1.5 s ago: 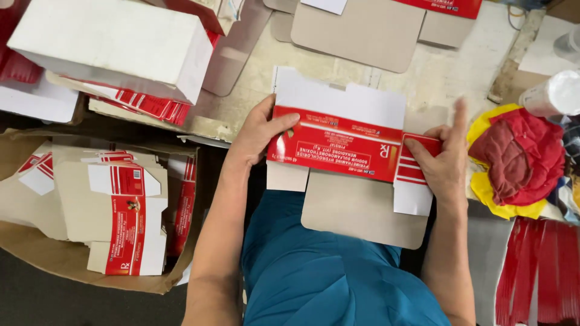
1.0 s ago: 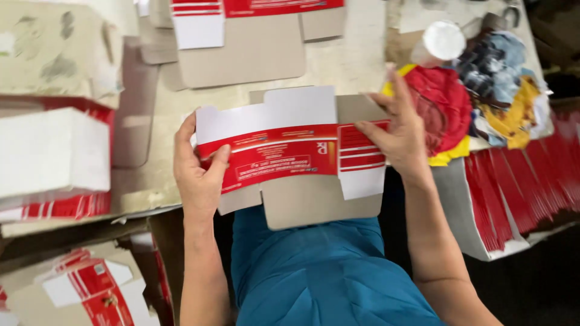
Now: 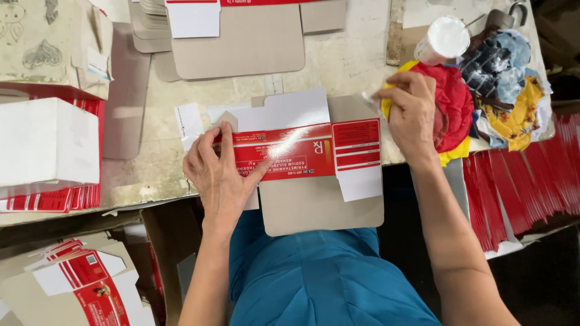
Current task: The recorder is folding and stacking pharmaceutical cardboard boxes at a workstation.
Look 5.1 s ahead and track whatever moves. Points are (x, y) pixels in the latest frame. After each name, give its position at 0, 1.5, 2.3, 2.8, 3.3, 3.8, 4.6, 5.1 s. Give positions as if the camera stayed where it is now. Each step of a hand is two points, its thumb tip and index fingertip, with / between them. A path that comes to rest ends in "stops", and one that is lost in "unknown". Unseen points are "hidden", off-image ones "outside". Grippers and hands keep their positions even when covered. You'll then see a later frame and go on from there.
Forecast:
red and white medicine carton: (299, 161) (256, 180) (255, 212) (260, 193) (232, 172) (227, 171) (171, 179) (119, 173)
red and white medicine carton: (245, 23) (245, 23) (245, 23) (245, 23) (245, 23) outside (350, 137) (277, 161)
left hand: (272, 164)/(225, 125) (268, 114)/(267, 68) (316, 165)/(308, 167) (265, 149)/(259, 155) (262, 132)/(250, 100) (265, 133)/(253, 101) (208, 118)/(195, 85) (185, 127)/(207, 102)
right hand: (391, 101)/(372, 93) (350, 115)/(395, 69) (282, 106)/(247, 48) (362, 97)/(367, 60) (243, 69)/(229, 3) (206, 3)/outside (427, 70)/(484, 12) (336, 97)/(365, 50)

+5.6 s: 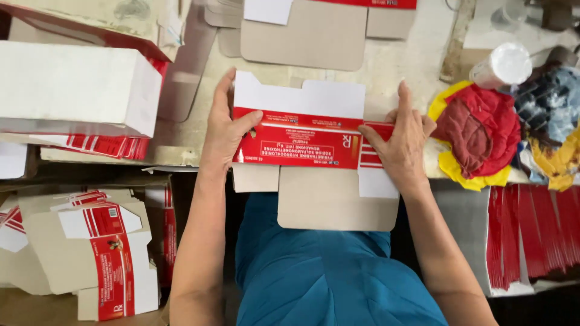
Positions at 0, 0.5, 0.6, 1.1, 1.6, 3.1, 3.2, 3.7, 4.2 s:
red and white medicine carton: (313, 149) (343, 147) (348, 151) (340, 148) (336, 152) (330, 168) (340, 167) (356, 171) (325, 158)
left hand: (262, 110)/(246, 75) (309, 155)/(269, 102) (309, 157)/(273, 105) (306, 159)/(273, 109) (304, 161)/(270, 113) (337, 143)/(325, 137) (341, 154)/(332, 151) (360, 140)/(351, 132) (315, 136)/(301, 101)
right hand: (362, 128)/(409, 82) (390, 115)/(429, 70) (428, 103)/(454, 66) (476, 97)/(475, 80) (437, 116)/(423, 107) (366, 151)/(361, 84) (356, 137)/(349, 59) (379, 118)/(369, 43) (379, 105)/(398, 66)

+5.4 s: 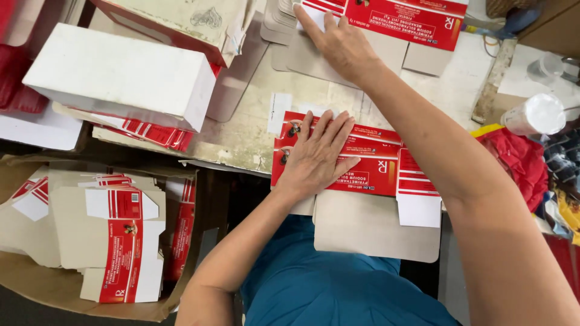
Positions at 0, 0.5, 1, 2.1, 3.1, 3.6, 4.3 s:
red and white medicine carton: (358, 179) (403, 229) (277, 158) stops
red and white medicine carton: (381, 27) (371, 154) (429, 178) (357, 157) (375, 168) (370, 170) (358, 174)
left hand: (358, 159)/(348, 117) (334, 162)/(337, 139) (326, 125)/(326, 97) (315, 134)/(307, 93) (340, 177)/(317, 120) (340, 178)/(315, 121) (340, 175)/(309, 139)
right hand: (333, 35)/(304, 0) (407, 142)/(451, 87) (550, 156)/(543, 131) (397, 150)/(458, 114) (504, 142)/(505, 126) (475, 154)/(461, 138) (371, 137)/(347, 121)

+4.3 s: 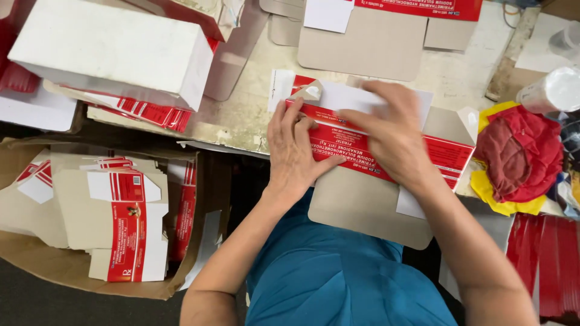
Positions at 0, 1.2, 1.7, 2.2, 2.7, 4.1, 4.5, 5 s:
red and white medicine carton: (362, 158) (411, 182) (361, 167) (353, 163) (355, 162) hidden hidden hidden
red and white medicine carton: (381, 23) (381, 23) (381, 23) (381, 23) hidden (443, 163) (430, 156) (377, 151)
left hand: (343, 161)/(312, 123) (430, 159)/(413, 150) (351, 129)/(341, 124) (367, 152)/(365, 104) (367, 153)/(365, 105) (317, 106)/(314, 73) (338, 104)/(332, 71) (292, 83)/(318, 84)
right hand: (378, 120)/(352, 102) (396, 134)/(382, 65) (443, 114)/(477, 85) (336, 40)/outside unknown

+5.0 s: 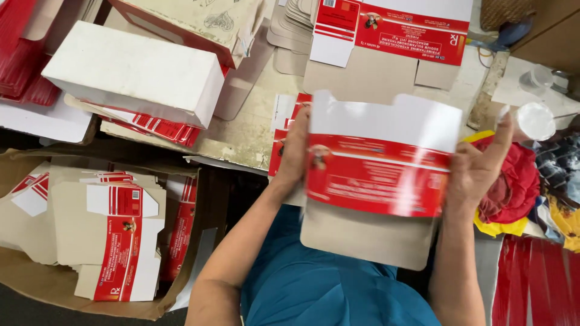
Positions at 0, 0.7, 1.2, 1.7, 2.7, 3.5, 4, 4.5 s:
red and white medicine carton: (376, 177) (373, 176) (374, 177) (373, 182) (375, 179) (394, 184) (384, 195) (404, 201)
left hand: (300, 113)/(322, 115) (345, 183)/(323, 127) (343, 190)/(324, 133) (344, 188)/(321, 133) (348, 181)/(319, 153) (391, 129)/(416, 88) (394, 188)/(378, 184) (420, 183)/(407, 175)
right hand: (411, 162)/(471, 122) (409, 165)/(466, 127) (551, 151)/(543, 135) (475, 163)/(466, 147) (414, 141)/(401, 118) (469, 169)/(551, 148) (394, 162)/(398, 87) (424, 167)/(416, 104)

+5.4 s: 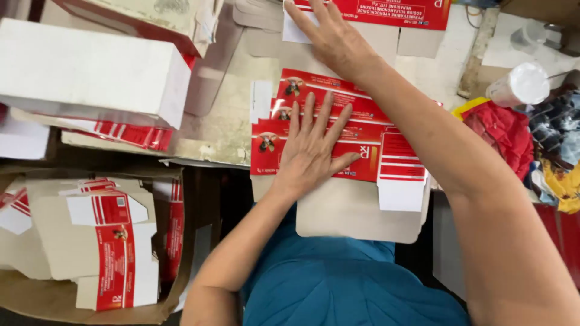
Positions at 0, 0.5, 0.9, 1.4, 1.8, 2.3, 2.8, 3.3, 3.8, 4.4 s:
red and white medicine carton: (343, 168) (337, 166) (333, 168) (251, 150) (249, 150) (249, 150) hidden hidden hidden hidden
red and white medicine carton: (367, 23) (371, 1) (368, 68) (382, 152) (407, 170) (349, 176) (376, 158) (377, 163) (376, 161) (370, 160)
left hand: (358, 159)/(347, 107) (355, 158)/(341, 108) (345, 158)/(333, 120) (293, 123)/(291, 94) (312, 125)/(303, 96) (271, 131)/(297, 119) (288, 139)/(270, 100) (329, 170)/(292, 118) (329, 168)/(293, 117) (327, 165)/(290, 122)
right hand: (315, 43)/outside (319, 13)/outside (336, 81)/(309, 25) (495, 111)/(542, 72) (551, 121)/(554, 95) (415, 136)/(457, 90) (390, 144)/(440, 104) (497, 108)/(503, 83) (483, 129)/(487, 108) (471, 127)/(467, 125)

